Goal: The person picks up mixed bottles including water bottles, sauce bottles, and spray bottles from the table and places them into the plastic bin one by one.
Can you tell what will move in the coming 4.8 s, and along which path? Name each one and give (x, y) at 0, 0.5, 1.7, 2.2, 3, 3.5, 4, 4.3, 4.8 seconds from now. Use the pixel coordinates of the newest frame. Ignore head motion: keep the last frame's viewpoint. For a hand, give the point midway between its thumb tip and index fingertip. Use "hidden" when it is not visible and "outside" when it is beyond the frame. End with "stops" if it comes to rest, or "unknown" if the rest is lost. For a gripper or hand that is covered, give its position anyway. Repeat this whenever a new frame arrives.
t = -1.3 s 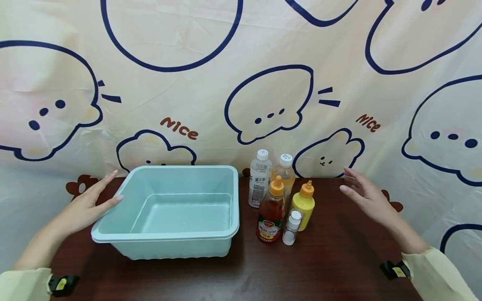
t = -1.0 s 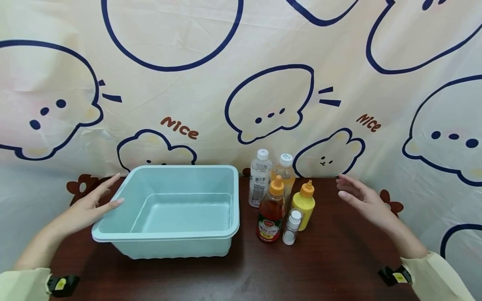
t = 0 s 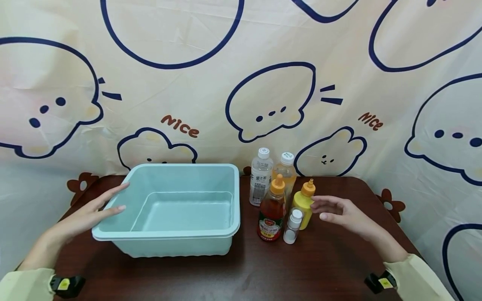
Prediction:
small clear spray bottle with white top: (293, 227) (293, 227) (293, 227) (293, 226) (294, 227) (295, 223) (293, 223) (290, 224) (282, 222)
right hand: (311, 206) (304, 211) (294, 216) (292, 216) (293, 215) (294, 211) (293, 209) (289, 210) (281, 209)

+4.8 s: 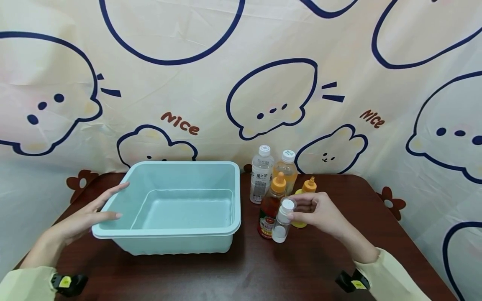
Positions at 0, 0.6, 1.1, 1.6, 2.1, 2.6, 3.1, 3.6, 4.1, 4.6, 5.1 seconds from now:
small clear spray bottle with white top: (283, 221) (271, 217) (262, 216) (257, 210) (251, 202) (250, 196) (242, 193) (234, 191) (227, 193) (225, 197) (222, 201)
right hand: (282, 207) (270, 202) (261, 199) (255, 193) (250, 185) (248, 178) (242, 175) (233, 174) (226, 177) (221, 181) (218, 187)

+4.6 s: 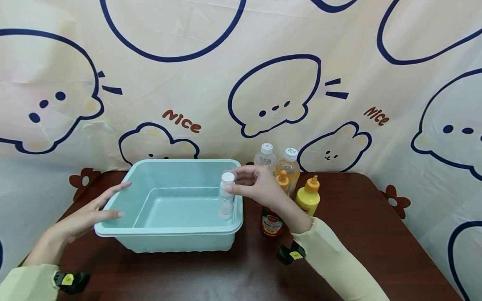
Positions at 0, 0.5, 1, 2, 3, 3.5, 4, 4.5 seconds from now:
small clear spray bottle with white top: (227, 196) (224, 199) (222, 203) (220, 209) (216, 213) (215, 213) (213, 215) (212, 217)
right hand: (223, 180) (220, 185) (217, 190) (212, 197) (208, 205) (207, 208) (206, 212) (206, 215)

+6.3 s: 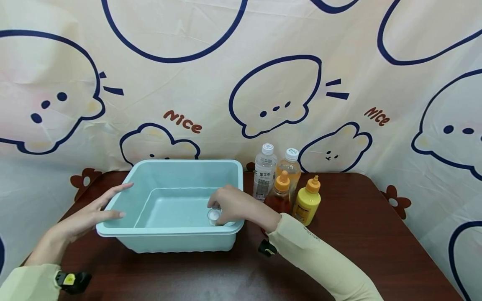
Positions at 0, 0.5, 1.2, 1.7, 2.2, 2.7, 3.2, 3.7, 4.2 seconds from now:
right hand: (206, 216) (206, 210) (210, 196) (215, 190) (222, 186) (231, 177) (242, 166) (256, 158) (269, 156)

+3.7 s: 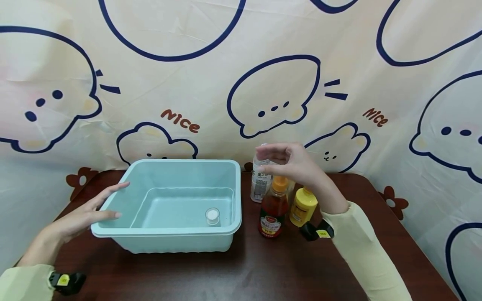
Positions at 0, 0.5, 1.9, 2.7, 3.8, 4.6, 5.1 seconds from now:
right hand: (254, 159) (267, 157) (274, 175) (272, 182) (272, 184) (269, 180) (269, 176)

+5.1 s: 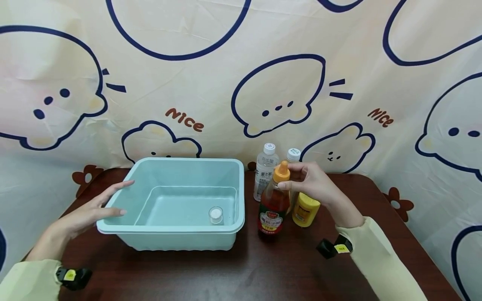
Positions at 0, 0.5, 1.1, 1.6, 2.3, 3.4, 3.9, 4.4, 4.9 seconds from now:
red ketchup bottle with orange cap: (274, 202) (277, 196) (277, 187) (278, 179) (276, 169) (264, 155) (251, 149) (237, 151) (226, 152)
right hand: (273, 176) (275, 169) (278, 158) (278, 149) (278, 135) (267, 115) (252, 110) (235, 111) (222, 112)

